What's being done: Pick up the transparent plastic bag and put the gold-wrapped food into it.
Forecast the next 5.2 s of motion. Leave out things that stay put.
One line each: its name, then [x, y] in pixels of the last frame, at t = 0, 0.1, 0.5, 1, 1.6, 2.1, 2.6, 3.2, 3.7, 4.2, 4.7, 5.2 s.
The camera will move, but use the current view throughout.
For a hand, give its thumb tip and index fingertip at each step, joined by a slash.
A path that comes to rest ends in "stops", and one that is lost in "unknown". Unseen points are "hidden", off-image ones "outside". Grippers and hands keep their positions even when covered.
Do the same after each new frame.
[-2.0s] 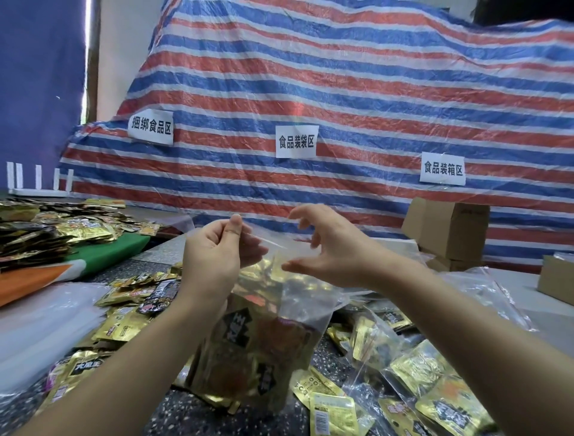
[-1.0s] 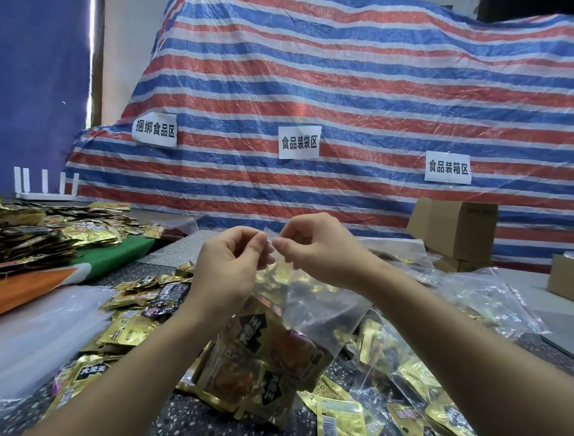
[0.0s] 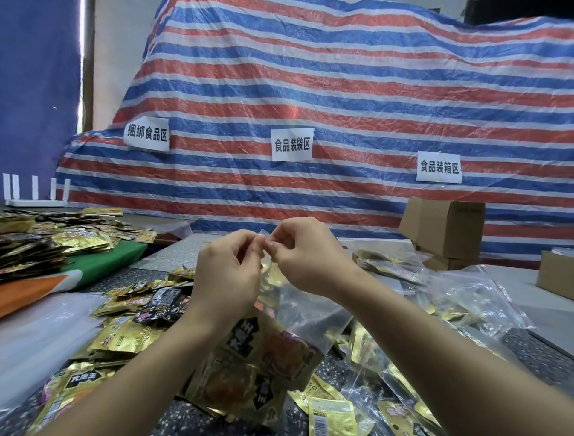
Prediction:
clear zip bag filled with gold snack packets: [265, 337] [266, 335] [292, 333] [316, 332] [307, 336] [306, 330] [290, 358] [267, 382] [267, 397] [258, 386] [319, 235] [365, 248]
left hand: [261, 235]/[273, 248] [261, 232]/[272, 245] [264, 221]/[273, 240] [263, 209]/[272, 228] [251, 211]/[262, 229] [256, 209]/[267, 224] [240, 261]/[253, 276] [246, 305]/[250, 331] [246, 343]/[256, 350] [247, 313]/[254, 327] [225, 296]/[231, 308] [232, 302]/[237, 314]
right hand: [265, 238]/[268, 249] [264, 239]/[270, 249] [296, 247]/[299, 257] [330, 256]/[334, 263] [341, 271]/[347, 281] [349, 261]/[362, 278] [307, 289]/[322, 299] [273, 386]/[278, 350] [270, 412]/[270, 385] [268, 415]/[262, 370] [318, 266]/[326, 246] [342, 274]/[353, 256]

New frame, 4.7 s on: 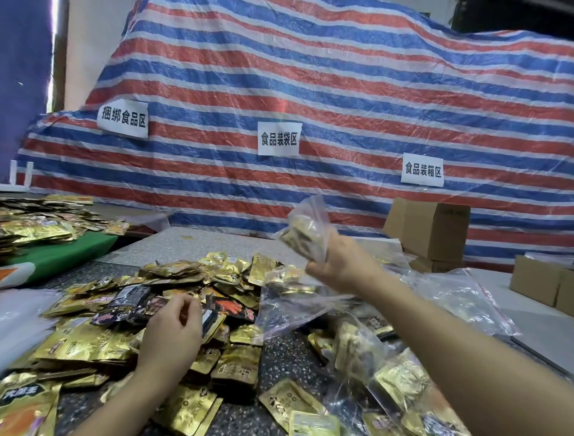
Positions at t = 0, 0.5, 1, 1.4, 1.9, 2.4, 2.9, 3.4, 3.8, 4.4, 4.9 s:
clear zip bag filled with gold snack packets: [307, 232] [361, 249] [336, 246] [344, 214] [333, 249] stops
left hand: [197, 297]/[203, 311] [206, 304]/[211, 317] [209, 308]/[213, 321] [214, 309]/[219, 323] [214, 312]/[218, 325] [210, 309]/[215, 323] [211, 311]/[215, 325] [198, 301]/[197, 293] [180, 294]/[188, 331] [73, 275]/[63, 286] [10, 326]/outside
right hand: [303, 266]/[312, 245] [327, 274]/[339, 255] [355, 242]/[349, 249] [367, 212]/[364, 213] [316, 285]/[324, 272] [303, 249]/[317, 269] [303, 291]/[309, 271] [275, 244]/[282, 236] [235, 239]/[247, 262] [230, 255]/[226, 248] [209, 288]/[214, 255]

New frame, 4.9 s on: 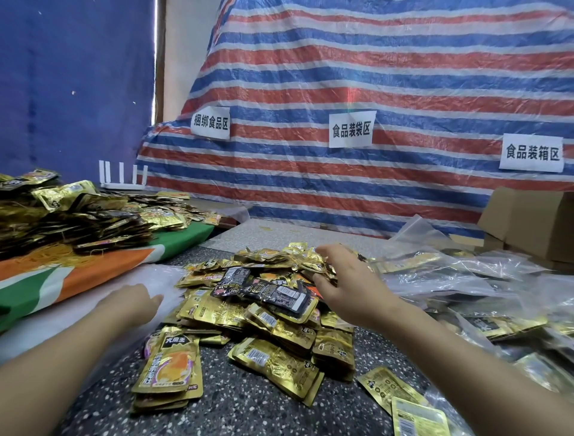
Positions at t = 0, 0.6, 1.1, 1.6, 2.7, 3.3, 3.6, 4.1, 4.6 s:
clear zip bag with red seal line: [99, 315] [97, 312] [105, 307] [181, 281] [429, 320] [415, 320] [399, 342] [391, 359] [394, 366]
left hand: [158, 292]/[141, 295] [152, 293]/[147, 305] [144, 287]/[141, 304] [176, 260]/[174, 257] [419, 366]/[400, 350] [403, 317]/[400, 330] [394, 317]/[386, 329] [384, 331]/[377, 338] [394, 348]/[380, 345]
right hand: [312, 272]/[313, 244] [310, 283]/[309, 260] [312, 288]/[312, 269] [313, 287]/[311, 269] [423, 294]/[400, 300] [396, 296]/[373, 298] [386, 306]/[381, 316] [381, 324]/[375, 330] [380, 328]/[377, 335]

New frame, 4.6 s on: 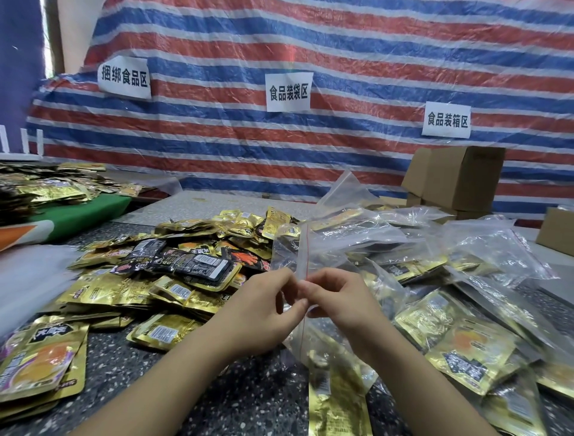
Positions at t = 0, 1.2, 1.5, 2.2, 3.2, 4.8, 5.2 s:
clear zip bag with red seal line: [307, 319] [312, 325] [313, 320] [303, 291] [270, 235] [195, 303] [220, 303]
bundle of black and gold snack packets: [196, 267] [196, 267] [196, 267] [196, 267] [196, 267] [227, 249] [275, 165]
left hand: [309, 301]/[297, 301] [305, 291]/[306, 302] [294, 279]/[293, 295] [267, 246]/[264, 259] [228, 259]/[235, 270] [160, 257]/[139, 273] [194, 252]/[171, 269]
right hand: [298, 284]/[295, 291] [300, 284]/[296, 293] [307, 282]/[304, 290] [333, 277]/[339, 288] [330, 211]/[321, 252] [222, 250]/[217, 240] [272, 156]/[267, 153]

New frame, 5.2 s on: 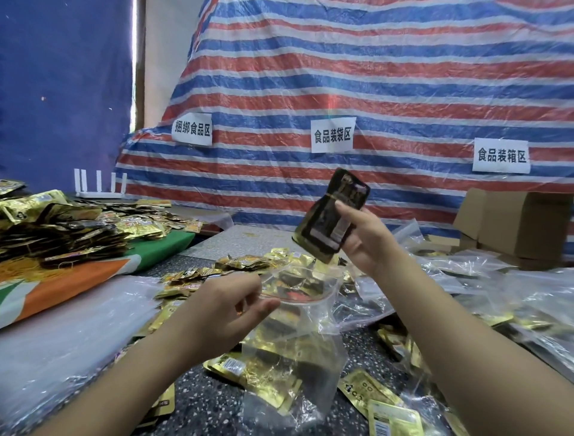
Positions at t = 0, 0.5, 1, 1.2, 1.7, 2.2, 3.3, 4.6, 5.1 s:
clear zip bag with red seal line: [294, 346] [297, 353] [290, 353] [291, 355] [305, 367] [307, 366] [297, 336] [290, 324] [290, 333]
bundle of black and gold snack packets: [332, 216] [319, 234] [312, 256] [310, 277] [321, 300] [320, 297] [279, 382] [286, 381] [279, 391]
left hand: [276, 300]/[251, 311] [285, 292]/[262, 305] [283, 283]/[262, 298] [279, 278]/[262, 294] [267, 294]/[275, 281] [269, 306]/[277, 297] [268, 246]/[284, 255] [249, 232]/[260, 238] [242, 242]/[250, 238]
right hand: [331, 210]/[325, 207] [323, 233]/[313, 215] [310, 265]/[299, 239] [312, 280]/[298, 263] [318, 298]/[310, 288] [315, 296]/[314, 289] [300, 257]/[331, 278] [338, 242]/[336, 265] [310, 320]/[297, 297]

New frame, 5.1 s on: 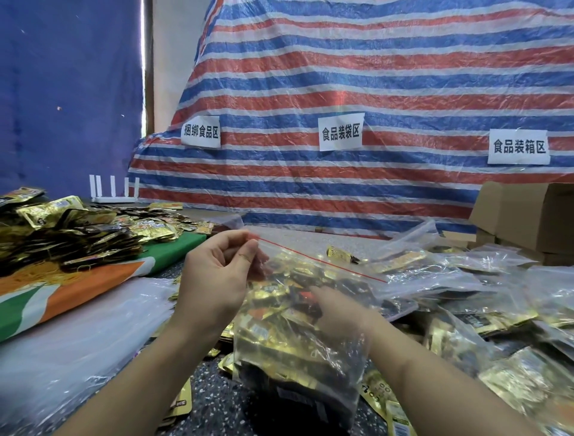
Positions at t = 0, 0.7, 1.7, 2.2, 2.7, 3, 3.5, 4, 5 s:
clear zip bag with red seal line: [303, 333] [302, 328] [304, 329] [308, 327] [307, 332] [305, 332] [304, 329] [309, 330] [314, 339]
bundle of gold snack packets with orange picture: hidden hidden hidden [338, 298] [324, 301] [323, 293] [362, 204] [360, 219] [339, 290]
left hand: [253, 241]/[261, 238] [256, 247]/[264, 233] [258, 246]/[265, 233] [264, 246]/[271, 233] [273, 250]/[275, 234] [275, 253]/[274, 236] [275, 246]/[273, 229] [273, 244]/[270, 227] [288, 242]/[297, 233]
right hand: [323, 319]/[309, 296] [297, 305]/[297, 298] [308, 287]/[304, 294] [334, 281]/[330, 283] [319, 290]/[322, 294] [311, 275]/[311, 285] [392, 187]/[368, 199] [377, 185]/[356, 192] [314, 257]/[312, 261]

